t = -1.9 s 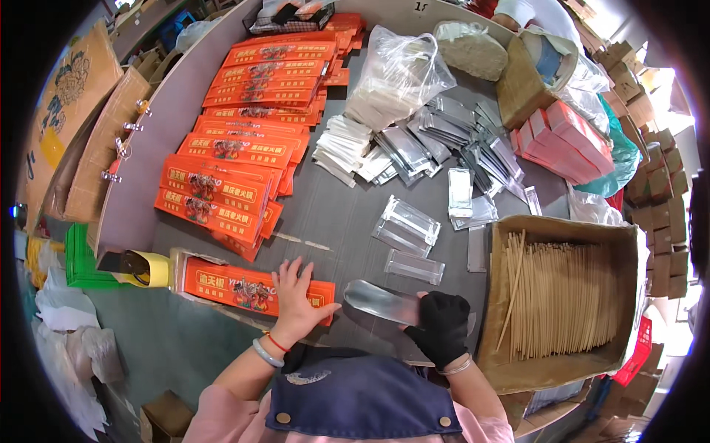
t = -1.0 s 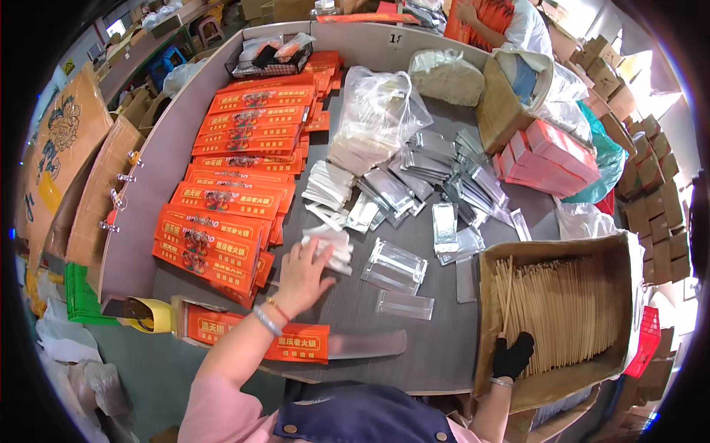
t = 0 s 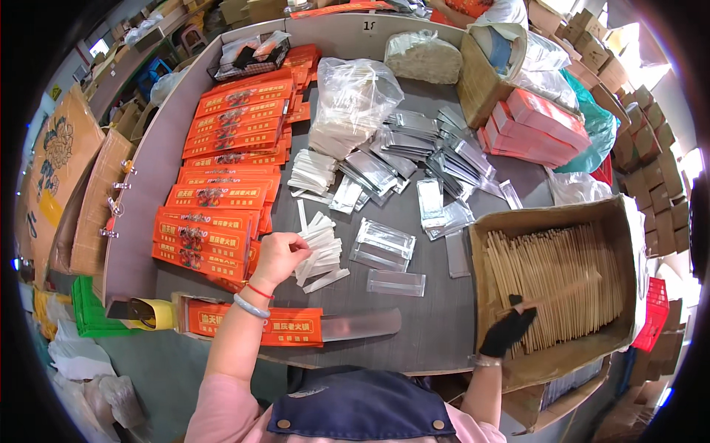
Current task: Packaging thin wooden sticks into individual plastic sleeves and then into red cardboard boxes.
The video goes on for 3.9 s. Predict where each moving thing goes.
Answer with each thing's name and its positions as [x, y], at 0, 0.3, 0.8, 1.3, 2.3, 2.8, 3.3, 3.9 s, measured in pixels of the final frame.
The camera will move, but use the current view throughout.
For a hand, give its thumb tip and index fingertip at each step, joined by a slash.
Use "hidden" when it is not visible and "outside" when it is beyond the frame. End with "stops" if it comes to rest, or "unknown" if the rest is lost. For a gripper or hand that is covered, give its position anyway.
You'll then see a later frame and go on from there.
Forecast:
metal guide blade: [355, 324] [355, 324] [355, 324] [355, 324] [355, 324] [361, 326] [371, 322] [343, 328]
red printed sleeve: [255, 324] [255, 324] [255, 324] [265, 324] [264, 326] [265, 328] [197, 257] [197, 257]
pair of wooden chopsticks: [555, 295] [537, 266] [523, 260] [398, 287] [360, 325] hidden hidden hidden
silver foil packet: [396, 282] [396, 282] [396, 282] [368, 323] [363, 320] hidden hidden hidden
white wrapped toothpick: [302, 244] [301, 246] [346, 298] [390, 344] hidden hidden hidden hidden
left hand: [307, 252]/[304, 246] [306, 249]/[303, 246] [364, 282]/[363, 276] [354, 328]/[354, 317] [336, 345]/[335, 311] [337, 337]/[350, 321] [323, 327]/[292, 293] [325, 331]/[294, 289]
right hand: [523, 307]/[522, 301] [508, 301]/[508, 296] [500, 299]/[497, 298] [446, 309]/[442, 299] [395, 329]/[394, 320] [364, 342]/[369, 310] [395, 343]/[402, 311] [345, 343]/[347, 312]

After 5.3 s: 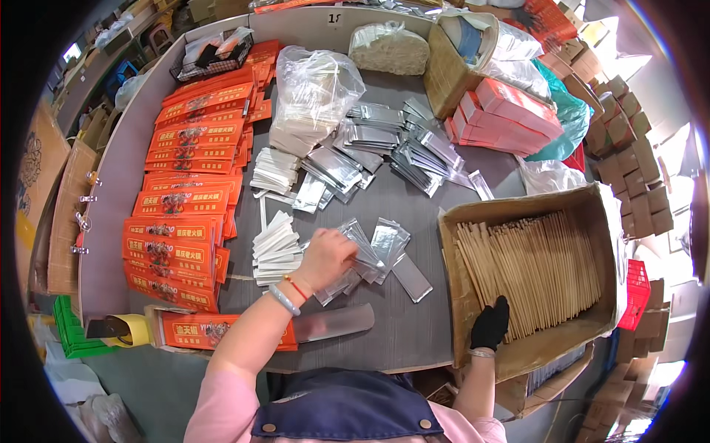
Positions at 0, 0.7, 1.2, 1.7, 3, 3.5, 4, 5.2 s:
metal guide blade: [330, 323] [330, 323] [328, 317] [339, 326] [333, 326] [333, 326] [333, 326] [363, 314]
red printed sleeve: [227, 331] [240, 332] [206, 306] [167, 227] stops
red printed sleeve: hidden hidden hidden [226, 332] [227, 332] [227, 332] [227, 332] [178, 272]
pair of wooden chopsticks: [483, 271] [338, 317] hidden hidden hidden hidden hidden hidden
pair of wooden chopsticks: hidden hidden hidden hidden [473, 267] [512, 252] [407, 269] hidden
silver foil packet: [357, 246] [341, 322] hidden hidden hidden hidden hidden hidden
left hand: [350, 272]/[352, 259] [315, 344]/[311, 307] [285, 322]/[288, 313] [301, 332]/[266, 298] [336, 280]/[334, 270] [332, 288]/[328, 281] [331, 297]/[328, 293] [252, 296]/[254, 280]
right hand: [487, 303]/[492, 300] [375, 317]/[376, 310] [356, 333]/[363, 300] [365, 342]/[373, 309] [478, 306]/[484, 305] [490, 294]/[489, 291] [441, 297]/[441, 289] [377, 336]/[389, 306]

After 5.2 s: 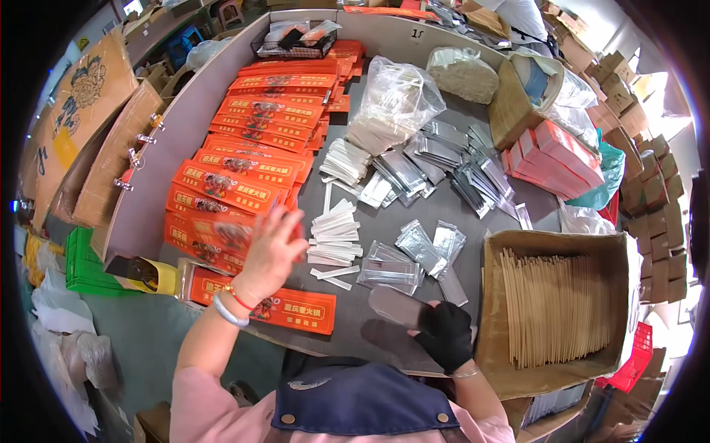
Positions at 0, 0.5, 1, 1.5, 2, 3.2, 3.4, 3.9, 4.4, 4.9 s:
metal guide blade: [404, 310] [365, 326] [379, 323] [379, 323] [379, 323] [385, 307] [380, 317] [370, 326] [372, 319] [372, 319]
red printed sleeve: [227, 233] [209, 218] [209, 218] [209, 218] [209, 218] hidden hidden hidden hidden hidden
red printed sleeve: [262, 303] [256, 302] [258, 300] [258, 300] [267, 293] [217, 203] stops
pair of wooden chopsticks: hidden hidden hidden [501, 279] [420, 276] hidden hidden hidden hidden hidden
silver foil packet: hidden hidden hidden [387, 272] [375, 306] hidden hidden hidden hidden hidden
left hand: [299, 272]/[306, 257] [334, 317]/[309, 279] [327, 272]/[323, 270] [371, 272]/[368, 263] [357, 316]/[359, 299] [309, 285]/[303, 258] [335, 318]/[311, 280] [338, 319]/[314, 280] [336, 279]/[334, 276] [375, 292]/[373, 280]
right hand: [407, 335]/[425, 309] [366, 343]/[377, 313] [494, 319]/[507, 317] [500, 319]/[504, 315] [456, 308]/[457, 296] [396, 331]/[415, 304] [395, 338]/[411, 309] [370, 345]/[385, 314] [506, 323]/[519, 320] [513, 324]/[520, 319]

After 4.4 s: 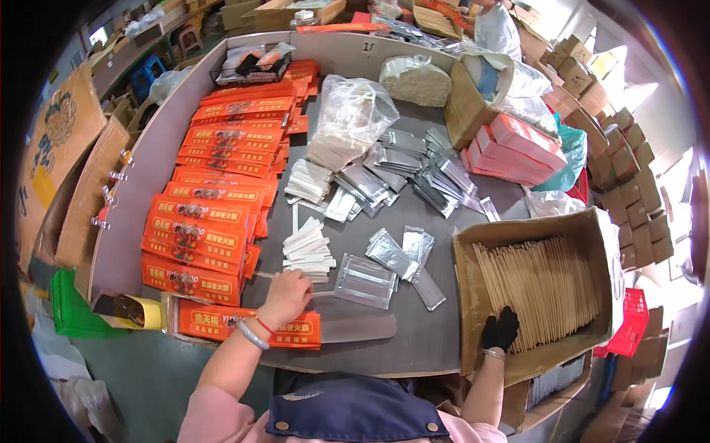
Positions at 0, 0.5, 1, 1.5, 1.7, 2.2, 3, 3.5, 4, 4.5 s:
red printed sleeve: [248, 326] [248, 326] [261, 327] [264, 328] [233, 299] [191, 252] stops
red printed sleeve: hidden hidden hidden hidden hidden [245, 326] [247, 325] [247, 325] [257, 328] [261, 329]
pair of wooden chopsticks: hidden [490, 278] [361, 332] hidden hidden hidden hidden hidden hidden hidden
pair of wooden chopsticks: hidden hidden hidden hidden hidden hidden hidden [506, 269] [352, 331] hidden
silver foil packet: [363, 290] [367, 284] [352, 328] hidden hidden hidden hidden hidden hidden hidden
silver foil packet: hidden hidden hidden hidden hidden hidden [362, 291] [369, 285] [350, 325] hidden
left hand: [314, 295]/[312, 293] [353, 303]/[351, 292] [332, 348]/[331, 317] [334, 337]/[347, 317] [308, 320]/[315, 312] [321, 333]/[290, 296] [339, 285]/[337, 279] [357, 296]/[355, 284] [330, 347]/[328, 315] [332, 346]/[345, 325]
right hand: [490, 315]/[502, 310] [496, 314]/[502, 309] [385, 334]/[378, 323] [358, 336]/[365, 305] [378, 337]/[389, 308] [379, 350]/[387, 318] [493, 315]/[497, 312] [486, 310]/[485, 307] [381, 335]/[378, 323] [357, 337]/[362, 312]

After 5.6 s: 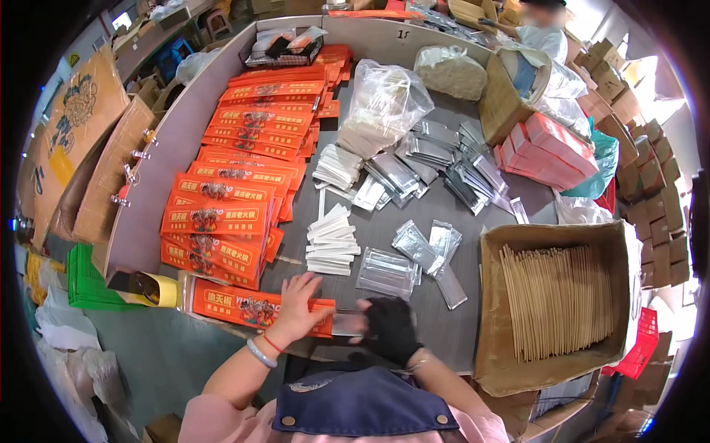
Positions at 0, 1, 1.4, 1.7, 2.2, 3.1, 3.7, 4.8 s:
metal guide blade: [353, 323] [375, 322] [375, 322] [375, 322] [375, 322] [399, 299] [359, 325] [388, 316]
red printed sleeve: [262, 309] [258, 310] [261, 313] [262, 311] [276, 312] [226, 232] [210, 216] [210, 216]
pair of wooden chopsticks: hidden [497, 291] [474, 290] [492, 288] [368, 315] hidden hidden hidden
silver foil packet: hidden [383, 286] [369, 323] [369, 323] [369, 317] hidden hidden hidden
silver foil packet: hidden hidden hidden hidden hidden hidden [387, 274] [375, 322]
left hand: [330, 310]/[317, 278] [369, 287]/[366, 282] [358, 322]/[359, 313] [346, 328]/[347, 313] [344, 338]/[350, 304] [282, 259]/[289, 249] [335, 323]/[309, 283] [358, 330]/[358, 312]
right hand: [361, 338]/[370, 309] [499, 327]/[508, 322] [496, 319]/[501, 314] [499, 320]/[503, 314] [395, 321]/[397, 313] [397, 326]/[416, 300] [355, 345]/[361, 312] [471, 313]/[474, 304]

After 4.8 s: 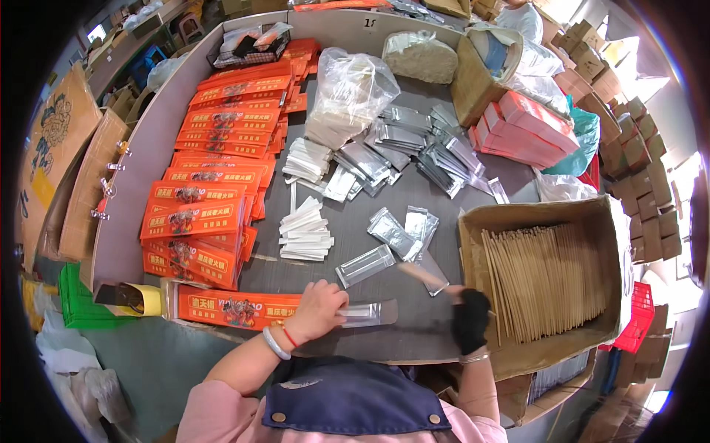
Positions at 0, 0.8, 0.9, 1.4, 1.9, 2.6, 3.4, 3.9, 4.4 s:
metal guide blade: [362, 315] [362, 315] [362, 315] [364, 293] [331, 318] [356, 309] stops
red printed sleeve: [248, 310] [261, 310] [261, 307] [197, 222] [193, 204] stops
pair of wooden chopsticks: [427, 278] [348, 315] hidden hidden hidden hidden hidden hidden hidden
pair of wooden chopsticks: hidden hidden hidden hidden hidden hidden [477, 271] [388, 320] [362, 312]
silver foil packet: [365, 266] [365, 266] [365, 266] [365, 266] [365, 266] [365, 266] [364, 267] [351, 311] hidden
left hand: [342, 323]/[341, 305] [337, 324]/[339, 292] [336, 319]/[341, 289] [272, 261]/[270, 246] [320, 318]/[290, 280] [301, 253]/[300, 253] [357, 278]/[352, 266] [320, 335]/[318, 299] [333, 323]/[335, 293]
right hand: [455, 300]/[458, 290] [366, 314]/[370, 302] [348, 315]/[353, 303] [384, 318]/[400, 290] [342, 338]/[349, 306] [489, 280]/[511, 282] [485, 307]/[491, 304] [402, 322]/[395, 312] [352, 314]/[357, 302]

